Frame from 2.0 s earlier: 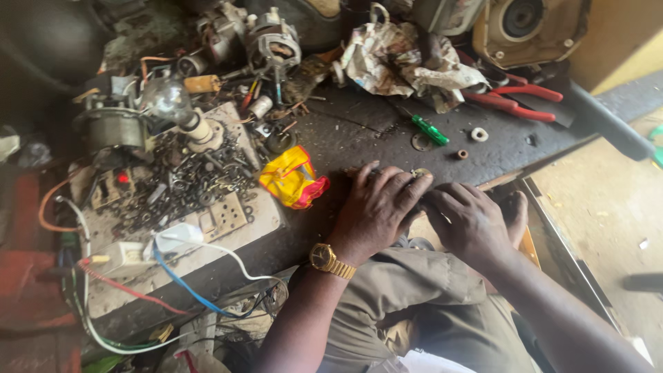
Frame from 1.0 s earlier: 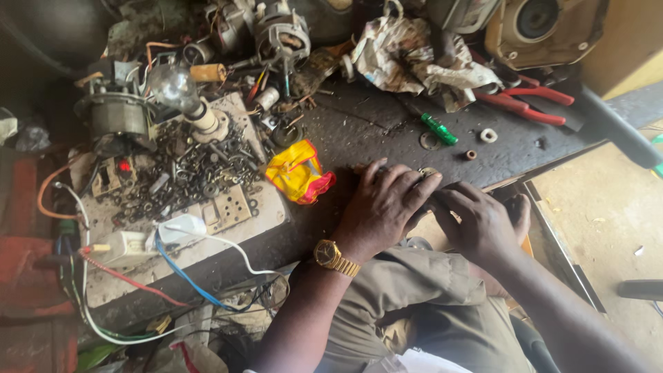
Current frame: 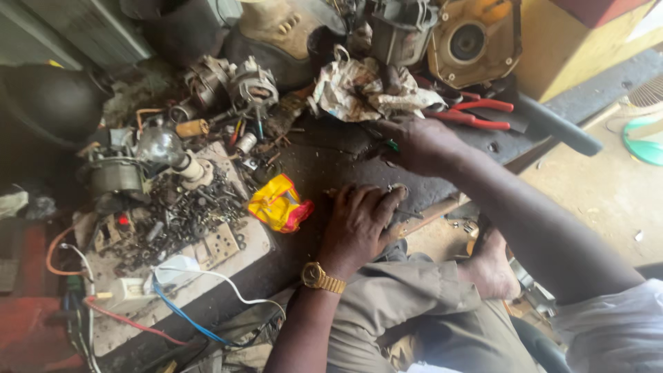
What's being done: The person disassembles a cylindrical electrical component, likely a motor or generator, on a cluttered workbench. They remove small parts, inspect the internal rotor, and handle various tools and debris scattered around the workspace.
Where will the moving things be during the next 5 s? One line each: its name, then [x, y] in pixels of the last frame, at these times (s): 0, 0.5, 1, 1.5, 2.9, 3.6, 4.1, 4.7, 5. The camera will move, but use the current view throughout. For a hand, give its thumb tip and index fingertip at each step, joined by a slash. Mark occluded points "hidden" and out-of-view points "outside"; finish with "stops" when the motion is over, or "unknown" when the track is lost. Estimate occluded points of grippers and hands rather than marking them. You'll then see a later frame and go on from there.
left hand: [401, 225]/[402, 186] [398, 223]/[395, 183] [395, 218]/[395, 184] [391, 219]/[393, 184] [386, 214]/[391, 184] stops
right hand: [388, 149]/[383, 126] [429, 172]/[420, 161] [434, 220]/[431, 211] [433, 221]/[439, 201] [412, 214]/[407, 208] [411, 211]/[416, 201] stops

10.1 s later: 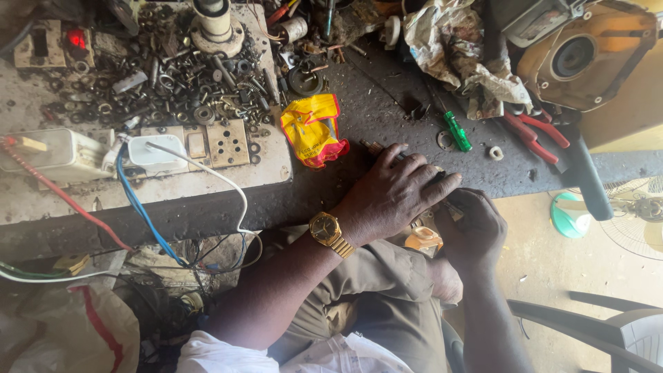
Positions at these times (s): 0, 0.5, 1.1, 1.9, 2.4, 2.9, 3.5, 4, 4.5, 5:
motor rotor with steel shaft: [414, 178] [414, 194] [425, 190] [434, 186] [432, 188] stops
small bronze bushing: hidden hidden [422, 197] [430, 194] [428, 196] [422, 194] [437, 196] hidden hidden hidden
left hand: [430, 205]/[456, 172] [421, 214]/[447, 177] [416, 210]/[452, 174] [422, 208]/[462, 172] [418, 209]/[461, 173] [419, 207]/[459, 172] [422, 208]/[459, 171] stops
right hand: [438, 206]/[449, 195] [416, 214]/[448, 187] [419, 212]/[435, 196] [427, 205]/[435, 191] [426, 206]/[434, 192] [421, 206]/[429, 189] [428, 215]/[456, 189] [425, 208]/[441, 190] [422, 207]/[437, 188] [421, 209]/[434, 185]

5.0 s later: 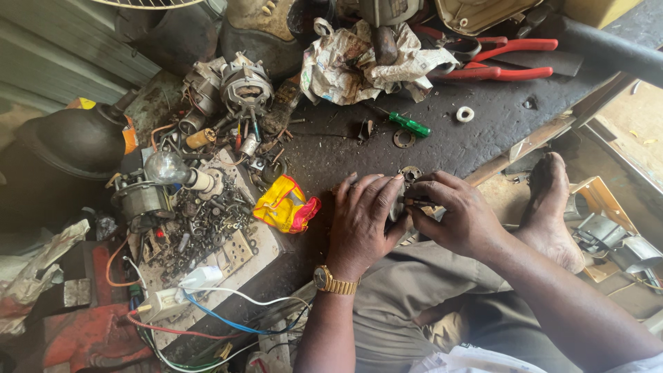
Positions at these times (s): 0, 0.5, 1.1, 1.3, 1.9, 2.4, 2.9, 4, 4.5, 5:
right hand: [415, 217]/[410, 192] [412, 212]/[415, 189] [418, 213]/[418, 189] [418, 212]/[418, 187] [415, 209]/[417, 188] [415, 208]/[416, 186] [418, 210]/[418, 188] [422, 204]/[422, 183] [421, 201]/[425, 180] [419, 198]/[423, 181]

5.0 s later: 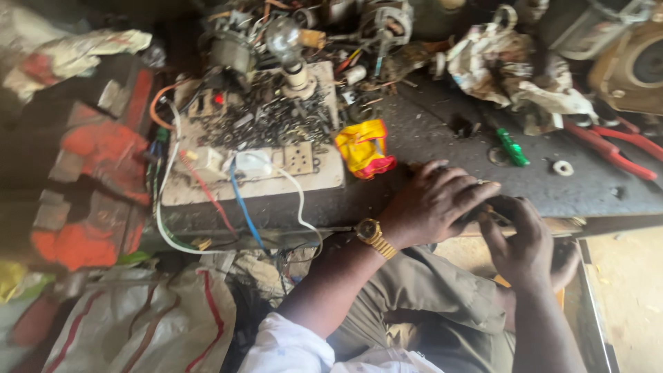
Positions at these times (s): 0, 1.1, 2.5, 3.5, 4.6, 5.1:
left hand: [475, 226]/[496, 182] [473, 224]/[493, 181] [470, 224]/[496, 183] [469, 226]/[496, 182] [474, 225]/[488, 175] [478, 190]/[481, 172]

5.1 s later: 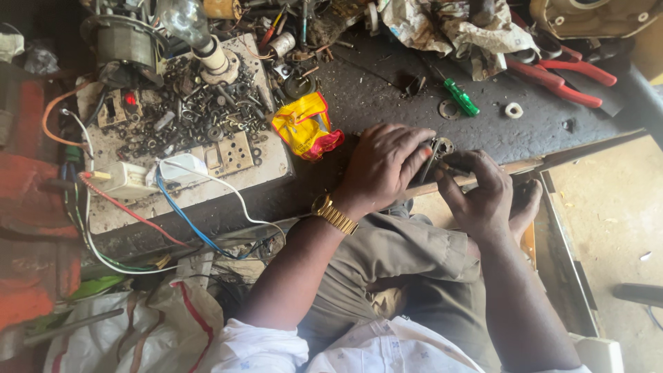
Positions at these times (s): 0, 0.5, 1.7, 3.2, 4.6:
left hand: [431, 150]/[431, 131] [414, 106]/[406, 124] [428, 112]/[406, 130] [423, 112]/[408, 125] [425, 115]/[407, 131]

